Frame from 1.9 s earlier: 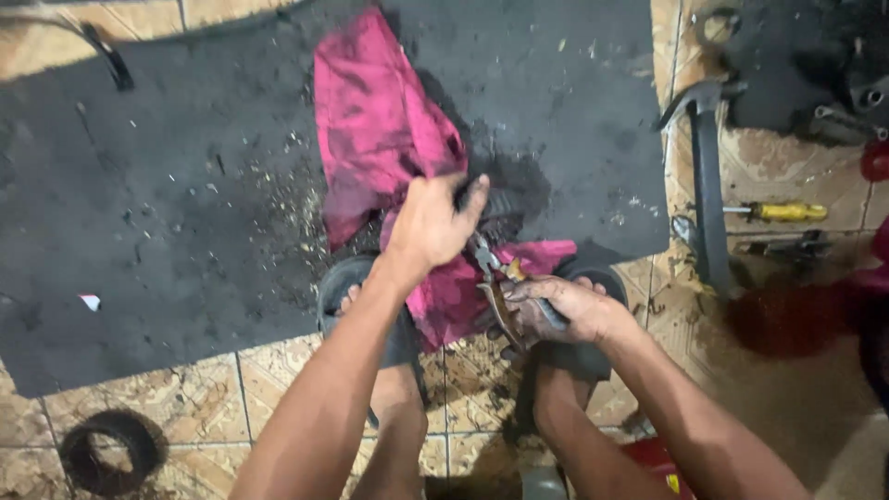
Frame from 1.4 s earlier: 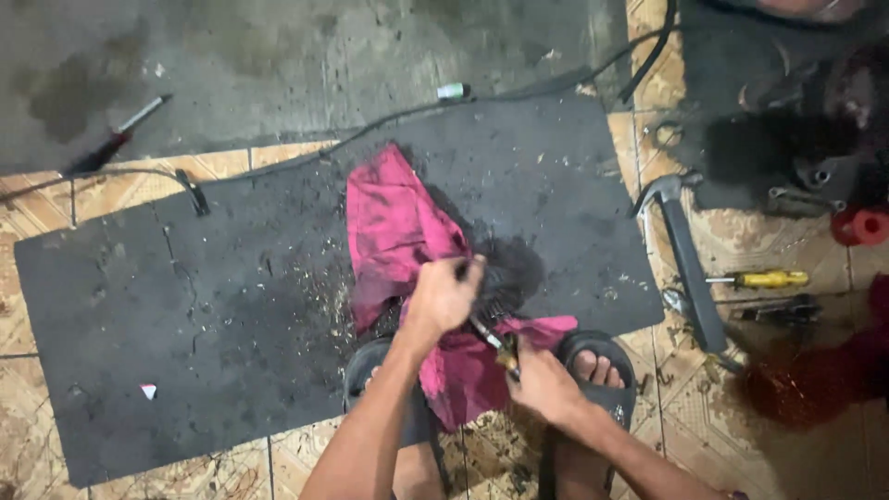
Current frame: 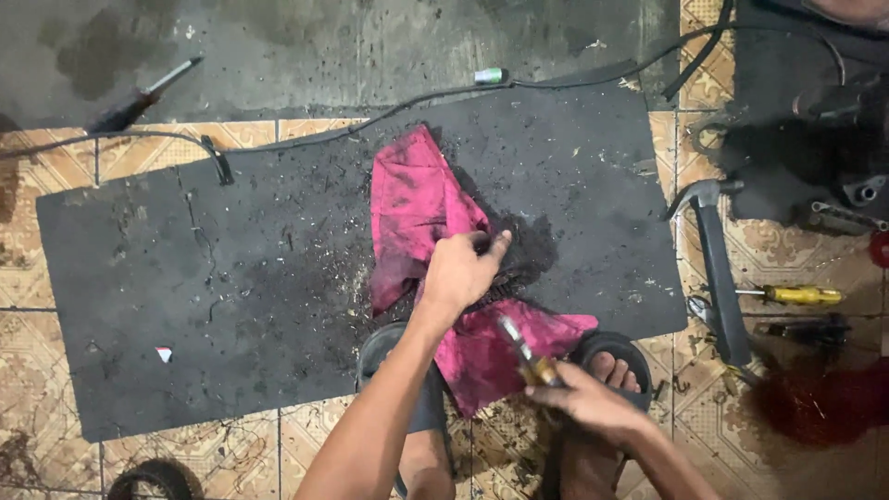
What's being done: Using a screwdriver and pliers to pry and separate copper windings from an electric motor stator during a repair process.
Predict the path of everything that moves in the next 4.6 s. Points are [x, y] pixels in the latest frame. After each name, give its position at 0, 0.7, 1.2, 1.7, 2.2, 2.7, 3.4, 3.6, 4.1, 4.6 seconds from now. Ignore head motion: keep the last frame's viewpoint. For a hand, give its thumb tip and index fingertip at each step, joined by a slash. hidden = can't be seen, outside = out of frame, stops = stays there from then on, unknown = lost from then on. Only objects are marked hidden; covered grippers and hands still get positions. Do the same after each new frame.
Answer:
yellow-handled pliers: [531, 361] [526, 330] [537, 359] [555, 355] [534, 341] [515, 342] [523, 306] [511, 347] [521, 356] [528, 352]
black motor stator ring: [483, 278] [487, 277] [478, 279] [476, 281] [479, 282] [485, 275] [514, 282] [495, 272] [493, 278] [488, 277]
left hand: [508, 232]/[497, 258] [512, 258]/[498, 273] [499, 233]/[471, 266] [500, 240]/[489, 261] [503, 249]/[491, 264] [504, 246]/[494, 260] [534, 252]/[505, 271] [511, 237]/[496, 259] [518, 244]/[494, 259] [512, 242]/[503, 253]
right hand: [532, 394]/[527, 393] [529, 348]/[540, 339] [524, 374]/[533, 383] [548, 380]/[558, 385] [517, 347]/[529, 349] [509, 362]/[512, 355] [514, 345]/[515, 312] [507, 370]/[523, 366] [510, 380]/[515, 378] [543, 393]/[521, 384]

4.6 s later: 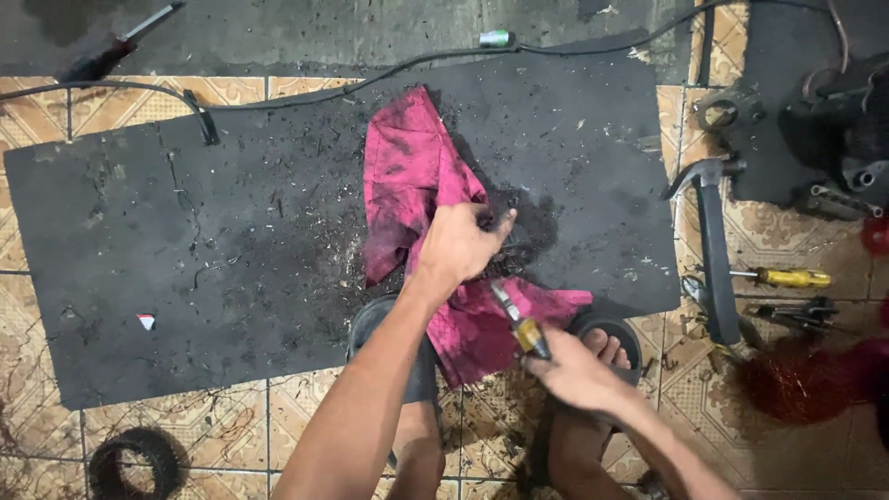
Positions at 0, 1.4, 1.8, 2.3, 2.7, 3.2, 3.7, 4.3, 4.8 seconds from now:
yellow-handled pliers: [524, 328] [533, 308] [519, 295] [523, 347] [548, 329] [522, 304] [511, 285] [523, 298] [523, 296]
left hand: [514, 215]/[503, 226] [521, 239]/[500, 245] [523, 242]/[502, 247] [504, 207]/[478, 243] [503, 222]/[490, 234] [508, 227]/[492, 234] [545, 231]/[487, 225] [521, 250]/[489, 244] [534, 259]/[490, 246]
right hand: [538, 368]/[516, 359] [539, 330]/[554, 318] [501, 318]/[508, 311] [533, 374]/[528, 327] [553, 360]/[543, 335] [510, 336]/[516, 321] [496, 304]/[505, 287] [506, 316]/[527, 285] [537, 336]/[534, 292]

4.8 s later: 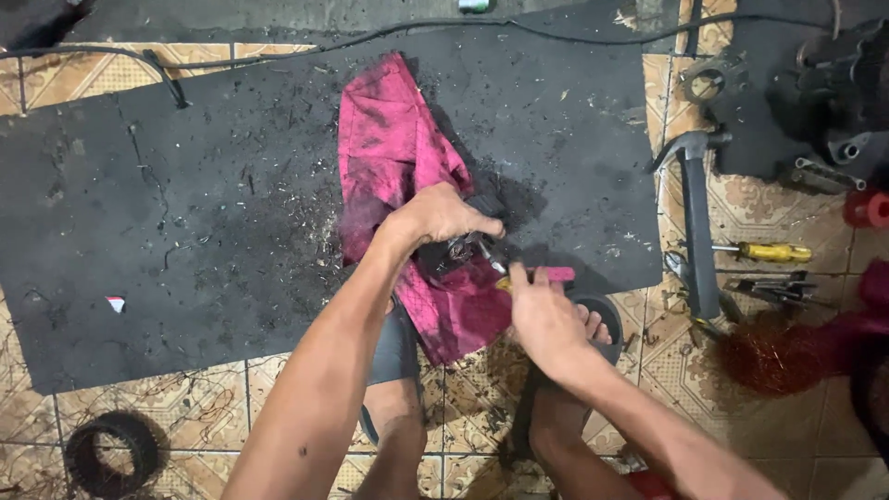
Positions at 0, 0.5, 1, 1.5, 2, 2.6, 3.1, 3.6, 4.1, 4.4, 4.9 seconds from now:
yellow-handled pliers: [504, 276] [493, 270] [506, 277] [505, 275] [502, 287] [510, 285] [479, 291] [497, 318] [498, 288] [488, 279] [508, 318]
left hand: [514, 238]/[470, 225] [512, 243]/[472, 225] [511, 247]/[477, 229] [506, 240]/[479, 224] [502, 245]/[470, 231] [510, 247]/[471, 226] [507, 237]/[459, 233] [500, 258]/[489, 210] [500, 230]/[479, 205] stops
right hand: [519, 317]/[516, 272] [475, 309]/[485, 295] [494, 299]/[508, 268] [477, 295]/[500, 272] [508, 289]/[510, 286] [508, 288]/[516, 274] [484, 330]/[489, 283] [483, 353]/[492, 330] [496, 290]/[495, 279] [478, 288]/[482, 280] [502, 348]/[510, 314]

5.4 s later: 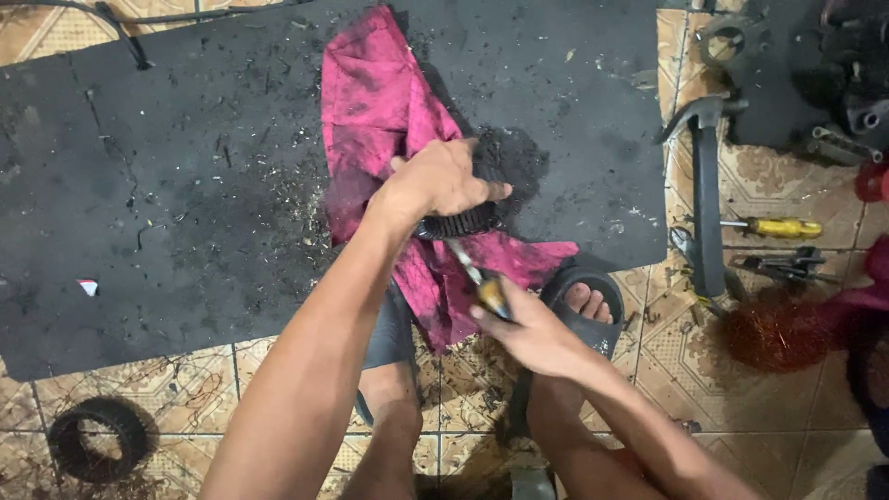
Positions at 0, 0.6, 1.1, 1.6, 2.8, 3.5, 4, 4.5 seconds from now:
yellow-handled pliers: [485, 287] [515, 263] [502, 255] [487, 250] [503, 244] [490, 276] [505, 268] [482, 256]
black motor stator ring: [457, 207] [456, 204] [458, 204] [482, 201] [476, 205] [470, 203] [467, 202] [456, 202]
left hand: [511, 192]/[480, 158] [502, 187]/[474, 155] [507, 191]/[478, 155] [517, 198]/[495, 160] [528, 202]/[498, 154] [511, 201]/[497, 173] [508, 195]/[492, 172] [503, 197]/[489, 172]
right hand: [480, 319]/[478, 300] [517, 284]/[544, 257] [476, 267]/[484, 259] [474, 273]/[484, 256] [494, 254]/[514, 235] [475, 302]/[487, 274] [496, 279]/[509, 251] [468, 277]/[487, 244]

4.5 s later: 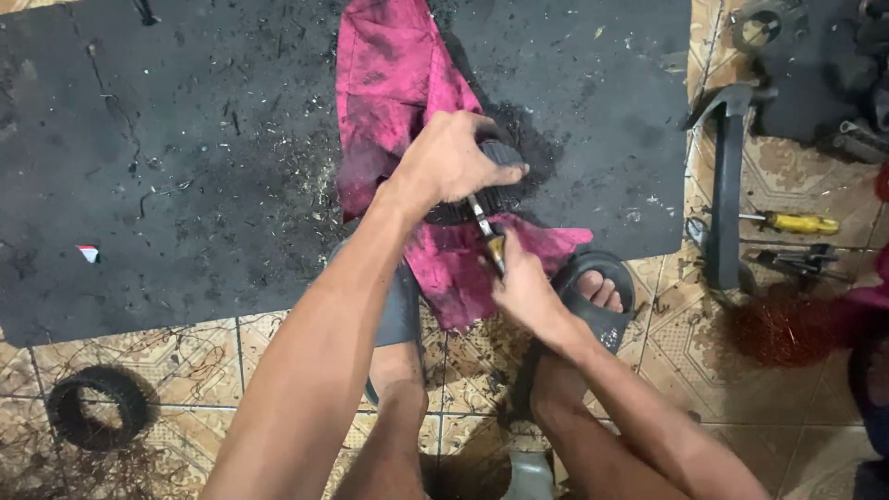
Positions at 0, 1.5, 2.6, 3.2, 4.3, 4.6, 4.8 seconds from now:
yellow-handled pliers: [493, 243] [531, 256] [524, 260] [509, 247] [539, 251] [525, 255] [542, 247]
black motor stator ring: [472, 186] [476, 188] [474, 188] [501, 178] [516, 193] [507, 195] [515, 194]
left hand: [522, 182]/[508, 156] [531, 175]/[504, 157] [528, 182]/[507, 161] [543, 177]/[513, 157] [555, 202]/[524, 174] [548, 192]/[515, 165] [550, 196]/[520, 174]
right hand: [478, 264]/[499, 231] [515, 280]/[524, 253] [501, 284]/[518, 248] [491, 276]/[505, 249] [531, 263]/[538, 239] [534, 295]/[533, 250] [541, 257]/[535, 241]

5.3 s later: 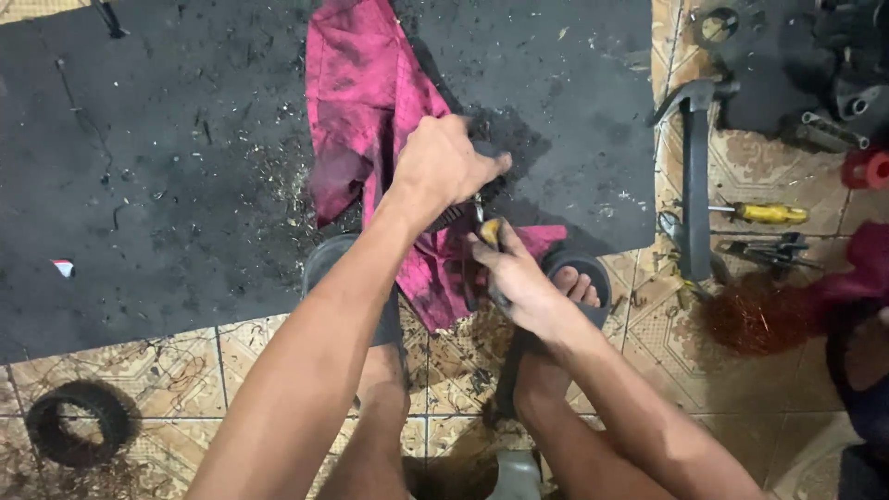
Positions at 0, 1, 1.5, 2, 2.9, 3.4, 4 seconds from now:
yellow-handled pliers: [483, 235] [456, 245] [487, 273] [518, 272] [479, 257] [486, 254] [499, 279]
left hand: [502, 158]/[477, 149] [509, 180]/[476, 167] [510, 194]/[487, 169] [507, 186]/[479, 164] [510, 191]/[482, 168] [515, 197]/[486, 177] [499, 182]/[468, 129]
right hand: [468, 236]/[482, 220] [457, 304]/[463, 237] [472, 305]/[479, 265] [517, 285]/[538, 263] [461, 281]/[468, 245] [491, 256]/[497, 248] [501, 308]/[498, 270]

